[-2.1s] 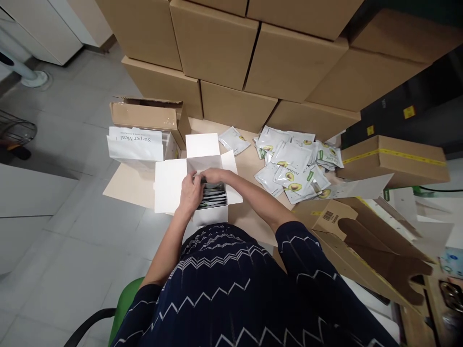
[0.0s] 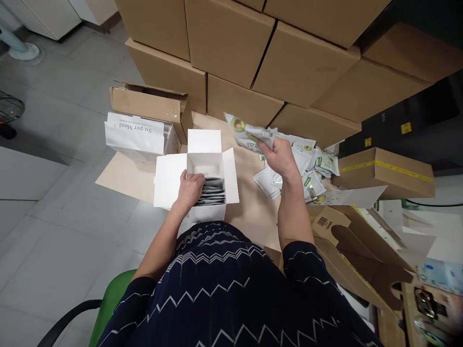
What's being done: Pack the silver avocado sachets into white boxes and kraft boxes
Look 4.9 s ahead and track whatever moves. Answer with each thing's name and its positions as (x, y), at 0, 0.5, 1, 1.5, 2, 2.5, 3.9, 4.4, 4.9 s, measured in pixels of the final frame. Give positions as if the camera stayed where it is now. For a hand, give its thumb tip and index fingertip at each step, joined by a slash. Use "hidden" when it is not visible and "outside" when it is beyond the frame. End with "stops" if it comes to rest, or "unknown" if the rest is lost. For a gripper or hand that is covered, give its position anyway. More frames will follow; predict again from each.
silver avocado sachet: (250, 134) (202, 171) (210, 176) hidden hidden hidden hidden hidden hidden
silver avocado sachet: (304, 189) (304, 189) (304, 189) (304, 189) (304, 189) (304, 189) (304, 189) (295, 179) (283, 177)
right hand: (255, 144)/(252, 147) (206, 173)/(207, 175) (207, 176)/(204, 177) (212, 154)/(209, 155) (291, 164)/(315, 164) unknown

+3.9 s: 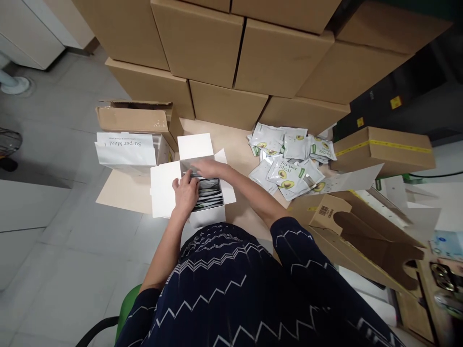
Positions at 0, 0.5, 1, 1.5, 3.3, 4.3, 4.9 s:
silver avocado sachet: (300, 179) (291, 171) (278, 170) (208, 145) hidden hidden hidden

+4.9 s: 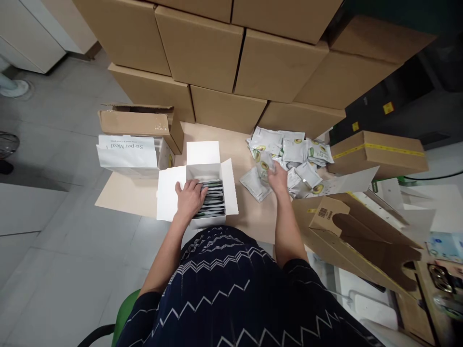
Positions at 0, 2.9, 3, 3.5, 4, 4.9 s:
silver avocado sachet: (255, 184) hidden (260, 173) (253, 146) (202, 173) hidden

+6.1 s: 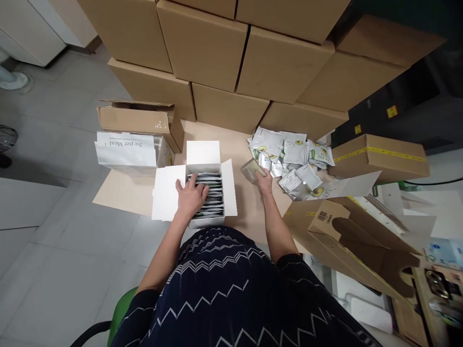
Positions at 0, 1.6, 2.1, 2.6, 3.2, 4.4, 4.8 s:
white product box: (205, 193) (205, 193) (205, 194) (210, 183) (215, 180) (215, 177) (216, 176)
silver avocado sachet: (252, 172) (205, 177) hidden hidden hidden hidden hidden
left hand: (207, 187)/(205, 188) (207, 187)/(204, 188) (207, 211)/(207, 206) (197, 205)/(201, 200) (184, 198)/(182, 197) (204, 198)/(205, 192) (203, 183)/(188, 166)
right hand: (256, 171)/(256, 168) (194, 178)/(195, 177) (203, 165)/(205, 164) (237, 171)/(236, 170) (247, 182)/(242, 174) (240, 195)/(234, 187) (232, 181)/(243, 159)

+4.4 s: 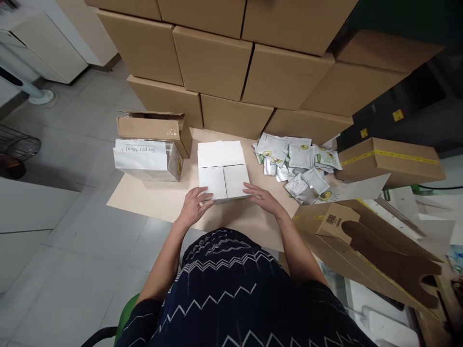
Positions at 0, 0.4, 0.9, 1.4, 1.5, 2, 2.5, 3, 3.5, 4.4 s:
white product box: (223, 179) (223, 179) (225, 179) (226, 185) (225, 184) (215, 150) (206, 125) stops
open kraft box: (367, 249) (367, 249) (367, 249) (367, 249) (367, 249) (367, 249) (367, 249) (367, 249) (365, 246) (209, 178)
left hand: (212, 199)/(212, 194) (211, 186)/(197, 169) (212, 186)/(190, 160) (203, 189)/(207, 180) (208, 196)/(207, 182) (210, 168)/(203, 155) (210, 204)/(212, 198) (225, 207)/(228, 203) (268, 215)/(272, 213) (228, 214)/(221, 204)
right hand: (246, 197)/(241, 189) (239, 183)/(249, 162) (243, 171)/(245, 156) (245, 188)/(242, 178) (244, 193)/(242, 179) (223, 164)/(227, 148) (216, 134)/(220, 121) (278, 199)/(274, 193) (322, 229)/(321, 233) (243, 212)/(238, 207)

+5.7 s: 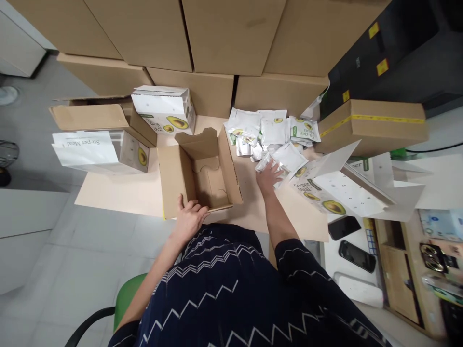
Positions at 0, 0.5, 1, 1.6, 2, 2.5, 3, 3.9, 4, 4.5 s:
silver avocado sachet: (269, 166) (304, 146) (213, 185) (206, 204) (208, 206) hidden hidden hidden hidden hidden
silver avocado sachet: (291, 159) (291, 159) (291, 159) (291, 159) (291, 159) (288, 161) (285, 162) (202, 190) (202, 194) (208, 198)
left hand: (208, 212)/(208, 211) (209, 213)/(208, 213) (208, 214)/(207, 213) (210, 214)/(208, 211) (206, 210)/(205, 198) (207, 210)/(209, 200) stops
right hand: (258, 171)/(272, 161) (299, 166)/(306, 143) (218, 183)/(217, 180) (213, 203)/(211, 206) (206, 209)/(212, 209) (261, 147)/(263, 143) (266, 167)/(279, 157) (215, 185)/(207, 189) (213, 188)/(209, 193) (216, 201)/(216, 202)

